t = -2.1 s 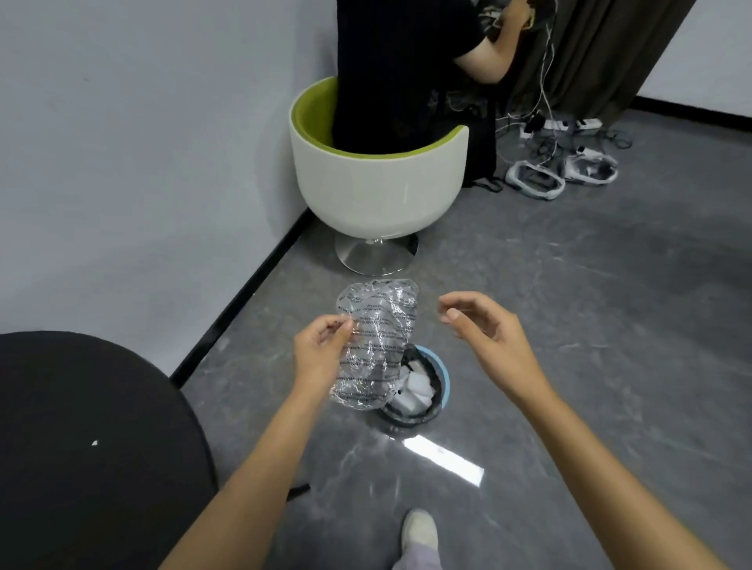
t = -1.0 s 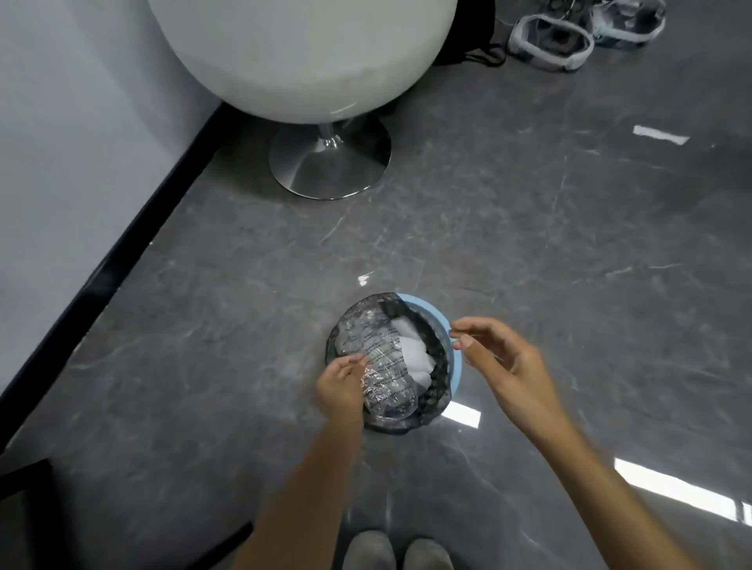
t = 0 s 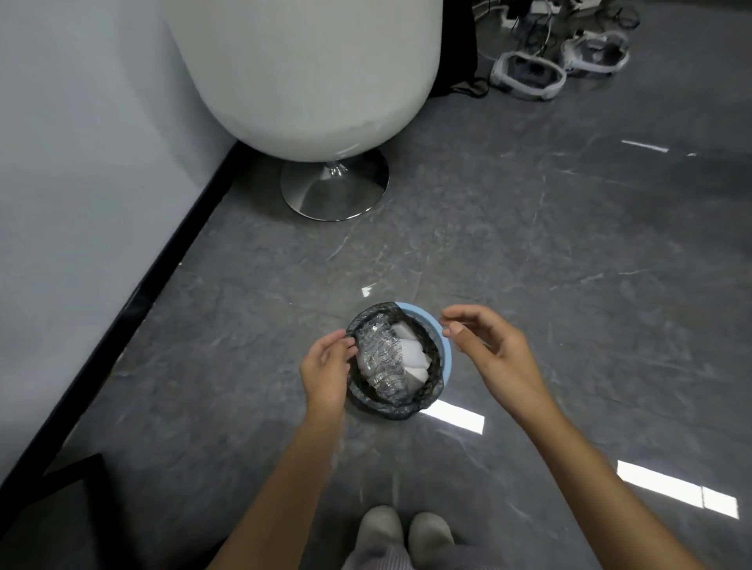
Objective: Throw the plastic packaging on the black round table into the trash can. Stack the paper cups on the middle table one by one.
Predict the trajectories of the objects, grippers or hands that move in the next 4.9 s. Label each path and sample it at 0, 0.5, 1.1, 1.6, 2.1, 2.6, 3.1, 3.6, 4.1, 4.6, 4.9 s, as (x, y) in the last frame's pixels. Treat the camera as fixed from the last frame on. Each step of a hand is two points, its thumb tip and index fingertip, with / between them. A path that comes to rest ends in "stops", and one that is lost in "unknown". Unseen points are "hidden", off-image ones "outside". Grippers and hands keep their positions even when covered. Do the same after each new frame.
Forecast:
left hand: (344, 344)/(346, 334) (357, 138)/(424, 156) unknown
right hand: (449, 326)/(441, 317) outside unknown

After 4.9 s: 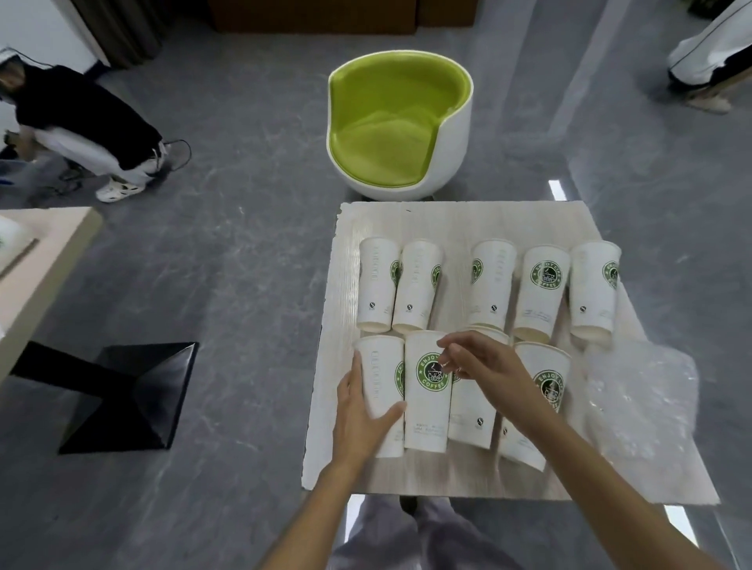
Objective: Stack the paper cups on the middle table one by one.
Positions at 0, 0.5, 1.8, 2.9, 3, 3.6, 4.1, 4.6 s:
white paper cup with green logo: (382, 394) (381, 393) (354, 385) (393, 384) stops
white paper cup with green logo: (427, 391) (427, 391) (424, 388) (435, 331) (430, 323) (414, 320) (421, 326) (422, 333)
left hand: (404, 402)/(355, 349) (401, 400)/(355, 346) (365, 391)/(332, 338) (400, 415)/(394, 333) (401, 412)/(395, 331) (408, 405)/(397, 328) (411, 406)/(394, 331) (410, 405)/(395, 336)
right hand: (450, 348)/(438, 348) (451, 338)/(440, 338) (418, 332)/(409, 336) (454, 297)/(444, 293) (444, 307)/(434, 303) (428, 326)/(415, 325) (448, 321)/(436, 315) (474, 324)/(465, 320)

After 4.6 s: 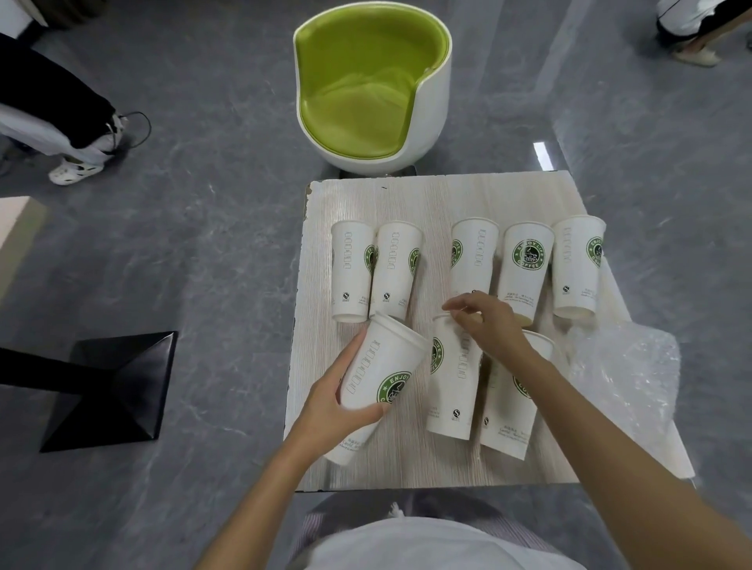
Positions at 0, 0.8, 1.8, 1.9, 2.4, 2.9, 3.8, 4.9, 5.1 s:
white paper cup with green logo: (372, 385) (367, 387) (391, 393) (392, 391) (397, 390) (404, 392) (425, 388) (402, 393) (400, 395)
white paper cup with green logo: (398, 326) (394, 328) (426, 339) (427, 338) (420, 331) (432, 335) (463, 341) (436, 341) (435, 342)
white paper cup with green logo: (454, 376) (450, 362) (449, 323) (441, 325) (425, 322) (440, 329) (476, 332) (446, 333) (445, 335)
white paper cup with green logo: (512, 401) (512, 401) (512, 401) (512, 401) (512, 401) (512, 401) (520, 392) (530, 329) (525, 301)
left hand: (387, 405)/(368, 333) (381, 407)/(360, 334) (403, 419)/(392, 339) (405, 417)/(393, 337) (410, 412)/(399, 334) (423, 413)/(409, 335) (441, 409)/(429, 333) (415, 413)/(403, 338) (412, 415)/(399, 339)
right hand: (454, 312)/(444, 309) (469, 307)/(454, 306) (466, 302)/(453, 299) (456, 312)/(441, 310) (436, 334)/(419, 327) (448, 330)/(433, 328) (522, 323)/(512, 323) (566, 284)/(554, 275) (582, 263)/(565, 252)

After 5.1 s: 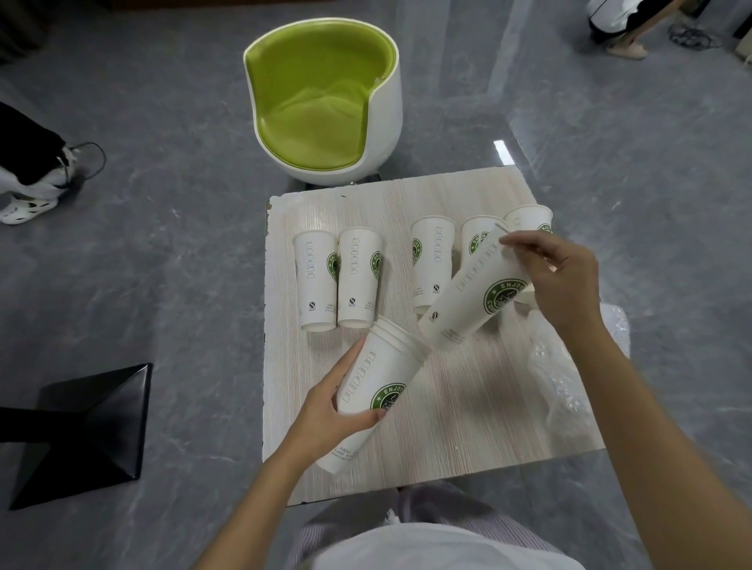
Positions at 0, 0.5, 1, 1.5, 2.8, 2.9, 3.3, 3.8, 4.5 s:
white paper cup with green logo: (370, 395) (369, 399) (358, 397) (346, 383) (272, 323) (270, 320) (264, 322) (259, 334) (276, 355)
white paper cup with green logo: (399, 340) (400, 344) (387, 340) (365, 323) (285, 266) (281, 264) (274, 266) (268, 273) (291, 290)
white paper cup with green logo: (404, 330) (404, 334) (391, 331) (366, 314) (287, 258) (283, 256) (276, 259) (270, 265) (294, 281)
white paper cup with green logo: (474, 289) (422, 308) (359, 323) (322, 287) (252, 198) (248, 195) (240, 198) (233, 209) (250, 236)
white paper cup with green logo: (316, 280) (316, 280) (316, 280) (316, 280) (316, 280) (316, 280) (322, 283) (316, 259) (330, 216)
left hand: (384, 413)/(365, 340) (386, 417)/(368, 340) (376, 412)/(358, 337) (366, 397)/(343, 325) (293, 331)/(259, 275) (288, 329)/(256, 273) (281, 328)/(248, 275) (277, 340)/(242, 286) (296, 364)/(262, 302)
right hand: (522, 248)/(505, 239) (456, 272)/(443, 264) (398, 314)/(383, 314) (370, 315)/(357, 309) (315, 213)/(307, 217) (310, 215)/(304, 220) (300, 234)/(294, 241) (304, 209)/(293, 212) (364, 166)/(349, 161)

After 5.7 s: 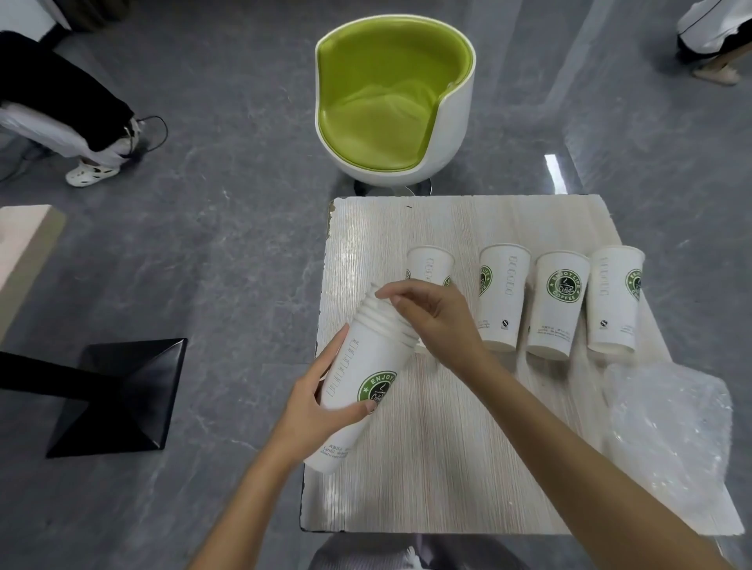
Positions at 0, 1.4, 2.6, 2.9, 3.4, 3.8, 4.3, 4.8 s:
white paper cup with green logo: (356, 395) (359, 350) (356, 373) (363, 385) (375, 391) (382, 395) (379, 403) (410, 396)
white paper cup with green logo: (383, 328) (378, 293) (379, 310) (391, 322) (405, 327) (416, 330) (417, 341) (445, 335)
white paper cup with green logo: (387, 319) (381, 285) (382, 301) (396, 314) (410, 318) (421, 321) (424, 332) (451, 327)
white paper cup with green logo: (389, 309) (384, 277) (385, 292) (400, 305) (414, 308) (427, 312) (429, 323) (457, 318)
white paper cup with green logo: (385, 297) (388, 266) (389, 283) (404, 296) (420, 300) (432, 304) (432, 315) (465, 310)
white paper cup with green logo: (428, 276) (428, 276) (461, 248) (467, 240) (448, 266) (440, 294) (435, 308) (470, 300)
left hand: (374, 407)/(350, 328) (373, 360)/(348, 297) (373, 384)/(348, 316) (379, 399)/(357, 326) (391, 404)/(369, 328) (401, 408)/(380, 327) (398, 417)/(383, 335) (427, 409)/(410, 330)
right hand: (395, 298)/(380, 297) (432, 234)/(424, 237) (487, 206)/(472, 201) (500, 192)/(485, 185) (468, 235)/(453, 231) (439, 290)/(427, 287) (442, 310)/(427, 307) (483, 294)/(468, 288)

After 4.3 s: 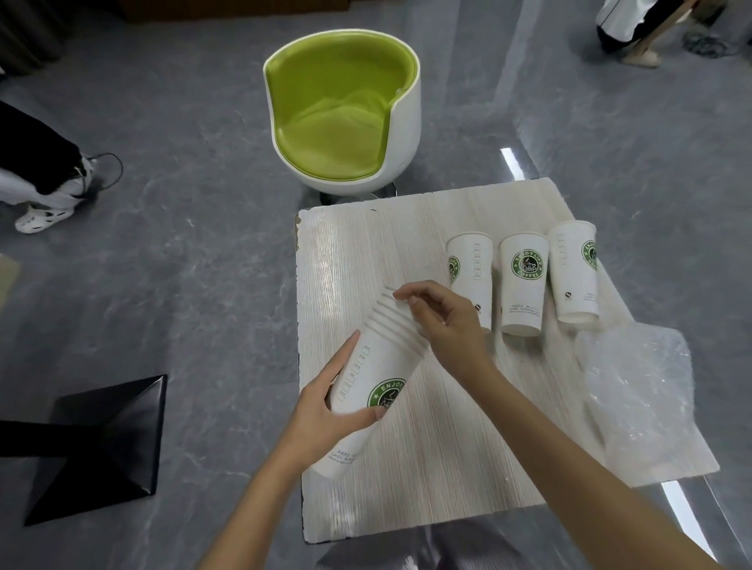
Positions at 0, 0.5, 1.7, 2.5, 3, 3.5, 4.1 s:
white paper cup with green logo: (364, 400) (394, 388) (409, 351) (401, 355) (399, 368) (407, 371) (428, 366)
white paper cup with green logo: (394, 334) (419, 325) (420, 292) (414, 295) (417, 306) (428, 308) (449, 303)
white paper cup with green logo: (398, 324) (424, 316) (423, 284) (417, 286) (420, 297) (432, 299) (453, 294)
white paper cup with green logo: (402, 315) (428, 307) (426, 276) (419, 278) (423, 288) (435, 290) (457, 285)
white paper cup with green logo: (403, 306) (432, 297) (428, 268) (421, 270) (426, 281) (438, 282) (460, 277)
white paper cup with green logo: (401, 295) (430, 288) (427, 265) (421, 266) (426, 275) (438, 276) (458, 271)
white paper cup with green logo: (470, 274) (470, 274) (474, 278) (474, 262) (486, 214) (464, 240) (468, 254)
left hand: (385, 410)/(360, 333) (412, 399)/(386, 325) (424, 359)/(389, 297) (419, 363)/(383, 302) (416, 378)/(385, 311) (426, 381)/(396, 312) (446, 378)/(415, 306)
right hand: (412, 300)/(397, 299) (449, 279)/(433, 275) (466, 228)/(455, 232) (481, 213)/(467, 213) (525, 160)/(512, 155) (485, 213)/(472, 209) (476, 255)/(463, 252)

